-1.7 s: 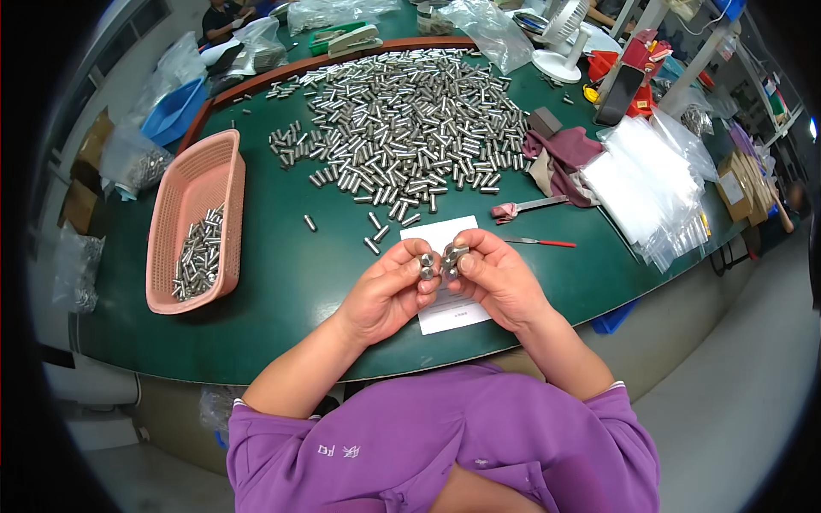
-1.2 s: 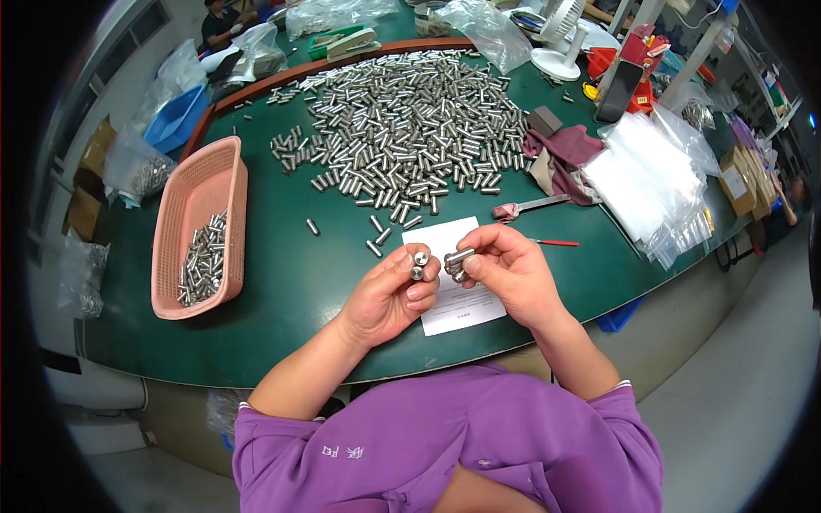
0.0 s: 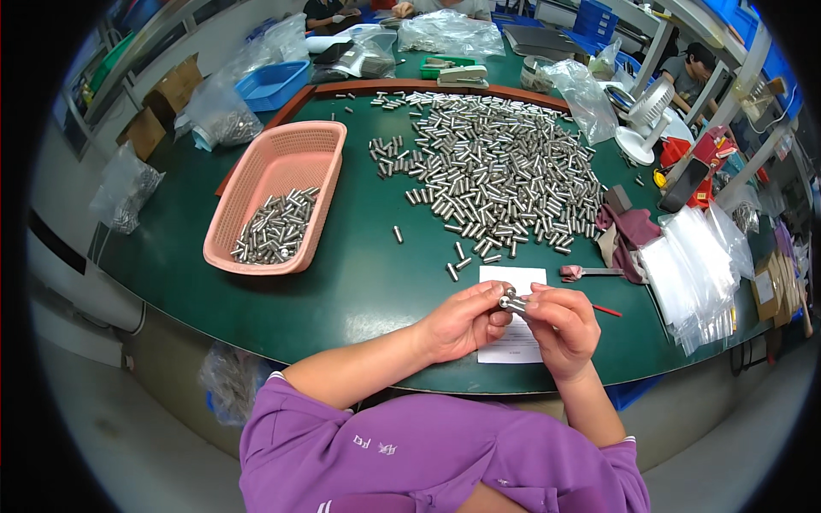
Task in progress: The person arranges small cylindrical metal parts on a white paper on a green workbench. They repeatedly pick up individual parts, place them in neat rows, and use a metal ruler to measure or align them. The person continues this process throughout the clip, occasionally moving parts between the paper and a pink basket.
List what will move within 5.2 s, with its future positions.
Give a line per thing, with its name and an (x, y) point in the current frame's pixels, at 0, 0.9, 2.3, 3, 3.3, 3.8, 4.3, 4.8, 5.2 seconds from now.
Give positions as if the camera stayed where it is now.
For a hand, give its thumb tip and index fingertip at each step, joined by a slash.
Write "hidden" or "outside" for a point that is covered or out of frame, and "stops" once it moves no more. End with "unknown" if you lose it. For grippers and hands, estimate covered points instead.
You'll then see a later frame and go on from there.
bunch of metal pins: (512, 303) (261, 213) hidden hidden hidden hidden hidden hidden hidden
left hand: (498, 285)/(513, 293) (249, 187)/(255, 187) (476, 313)/(486, 301) (466, 303)/(490, 290) (471, 313)/(487, 281) (473, 314)/(493, 288) (480, 312)/(496, 258) (487, 334)/(504, 267) (487, 332)/(502, 286)
right hand: (521, 316)/(527, 305) (567, 284)/(571, 261) (519, 301)/(518, 292) (507, 306)/(507, 293) (507, 312)/(504, 300) (532, 309)/(528, 304) (507, 307)/(506, 284) (523, 321)/(514, 294) (523, 323)/(515, 293)

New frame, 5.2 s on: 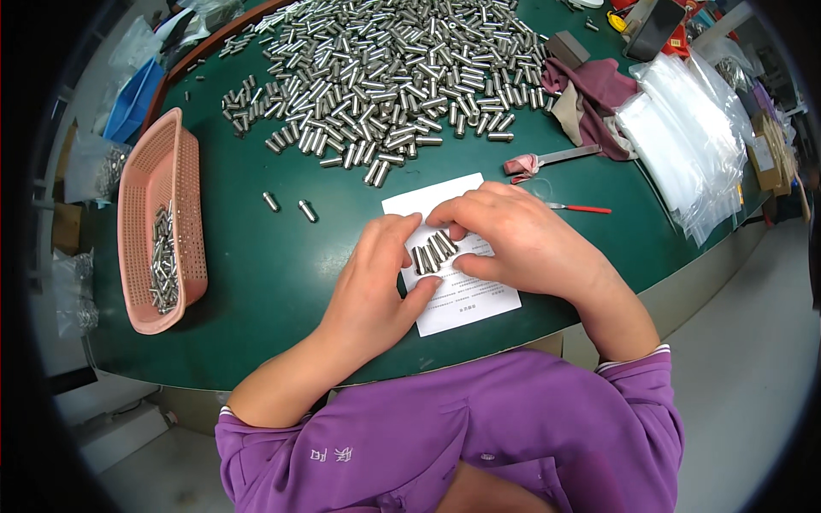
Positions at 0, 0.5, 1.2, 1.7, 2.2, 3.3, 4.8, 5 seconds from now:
small group of metal pins: (435, 251) (429, 253) (438, 251) (437, 247) (437, 245) (448, 233) (444, 241) (445, 241)
left hand: (426, 280)/(422, 219) (433, 276)/(423, 246) (433, 273)/(424, 245) (428, 266)/(424, 237) (426, 267)/(417, 236) (418, 261)/(404, 181) (422, 276)/(428, 193) (422, 275)/(432, 194)
right hand: (469, 259)/(443, 223) (470, 263)/(445, 257) (476, 242)/(462, 233) (487, 214)/(479, 205) (488, 239)/(489, 215) (490, 204)/(474, 200) (487, 218)/(476, 221) (485, 218)/(475, 219)

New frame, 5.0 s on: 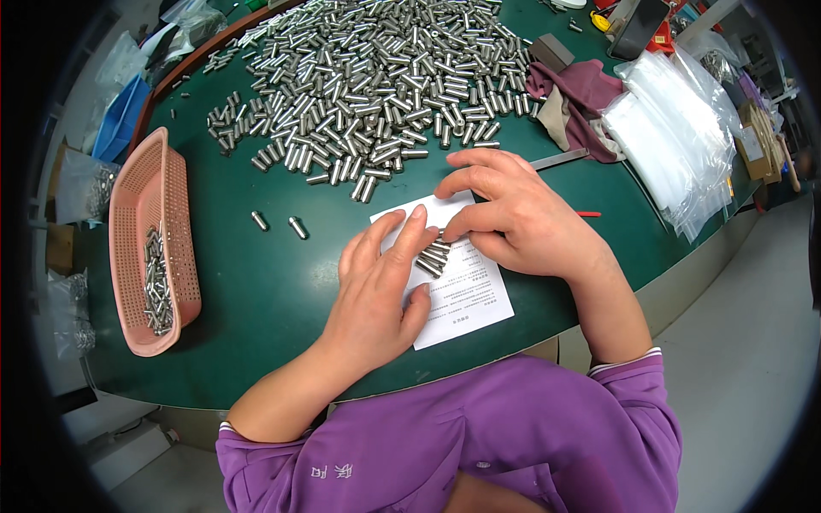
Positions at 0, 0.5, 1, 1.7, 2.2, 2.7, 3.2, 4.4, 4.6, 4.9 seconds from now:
small group of metal pins: (435, 254) (434, 255) (436, 251) (436, 251) (441, 237) (443, 227) (445, 220) (444, 223) (444, 225) (443, 230)
right hand: (474, 229)/(463, 230) (471, 229)/(470, 225) (483, 203)/(474, 191) (474, 222)/(464, 215) (473, 214)/(462, 207) (474, 207)/(462, 198) (475, 200)/(457, 190) (472, 203)/(456, 195) stops

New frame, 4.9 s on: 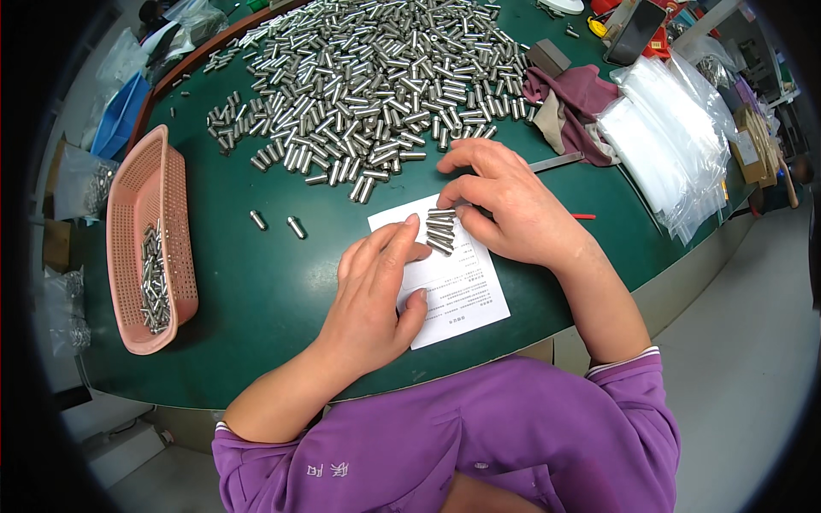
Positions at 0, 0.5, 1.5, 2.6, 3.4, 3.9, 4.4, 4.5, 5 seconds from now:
small group of metal pins: (440, 231) (438, 238) (434, 251) (422, 268) (435, 252) stops
left hand: (413, 294)/(413, 215) (411, 295)/(413, 216) (404, 292)/(407, 217) (394, 296)/(393, 223) (401, 296)/(406, 220) (408, 298)/(409, 223) (410, 298)/(408, 220) (410, 298)/(408, 220) (406, 292)/(401, 217)
right hand: (468, 208)/(454, 202) (472, 218)/(457, 213) (464, 231)/(459, 225) (459, 256)/(457, 250) (469, 234)/(462, 226) (472, 224)/(463, 215) (470, 224)/(463, 216) (469, 224)/(462, 216) (468, 239)/(442, 227)

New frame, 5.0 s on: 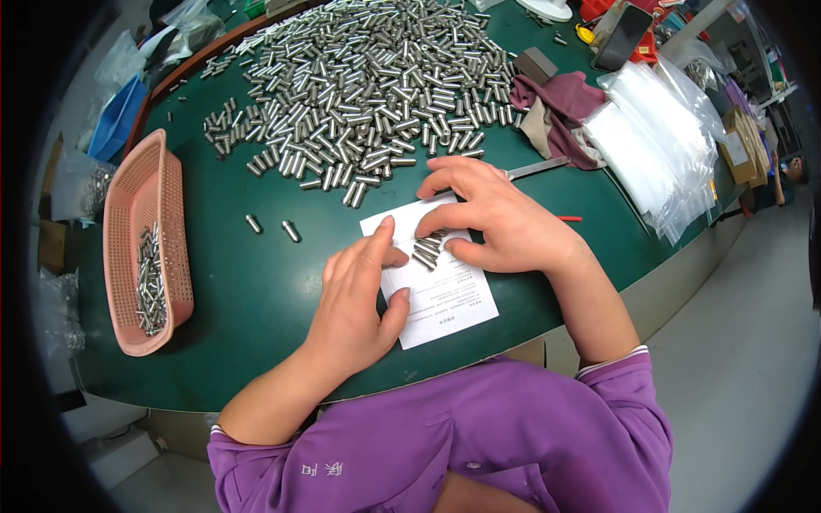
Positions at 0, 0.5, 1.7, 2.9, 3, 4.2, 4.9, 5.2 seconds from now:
single metal pin: hidden hidden (371, 236) (375, 243) (376, 245) (373, 253) (376, 256) (368, 250)
small flat gray filing strip: hidden hidden (472, 217) (401, 242) (396, 243) (378, 247) (361, 255) (377, 242)
left hand: (397, 294)/(392, 220) (396, 291)/(389, 218) (361, 242)/(369, 222) (370, 250)/(377, 230) (371, 251)/(378, 231) (375, 258)/(374, 235) (377, 259)/(377, 234) (369, 254)/(371, 229)
right hand: (457, 242)/(432, 230) (454, 240)/(425, 233) (502, 211)/(503, 198) (439, 232)/(437, 218) (427, 241)/(425, 226) (405, 242)/(407, 211) (395, 246)/(397, 214) (408, 232)/(411, 200)

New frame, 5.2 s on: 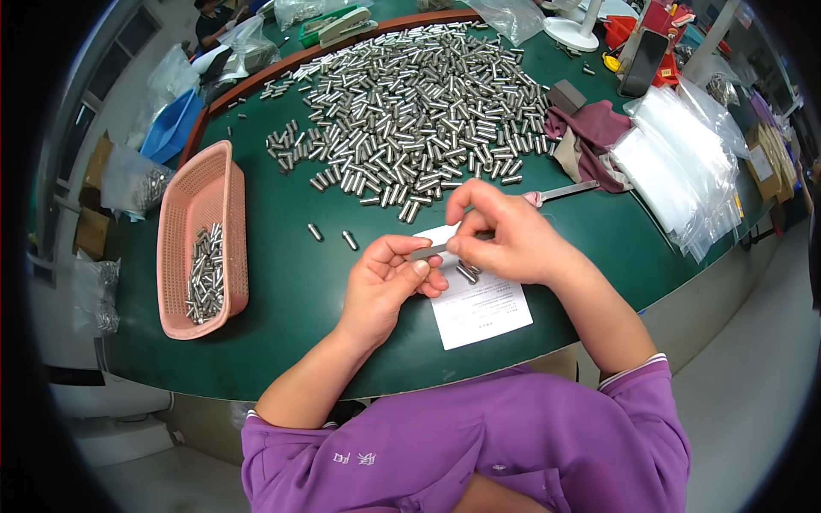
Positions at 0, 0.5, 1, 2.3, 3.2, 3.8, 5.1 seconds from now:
single metal pin: (421, 259) (422, 253) (427, 262) (422, 252) (459, 296) hidden hidden
small flat gray filing strip: (430, 251) (441, 244) (418, 258) (459, 242) (474, 205) (479, 222) hidden
metal file with pink cloth-wrapped handle: (555, 194) (555, 194) (555, 194) (555, 194) (555, 194) (524, 199) (504, 233)
left hand: (422, 262)/(424, 241) (419, 261)/(425, 241) (422, 260)/(433, 243) (414, 259)/(414, 249) (447, 301)/(453, 297) (444, 292)/(454, 275) (450, 259)/(448, 255)
right hand: (457, 245)/(460, 217) (465, 241)/(464, 211) (450, 253)/(450, 222) (460, 268)/(445, 240) (495, 215)/(491, 200) (503, 212)/(494, 204) (531, 150)/(518, 230)

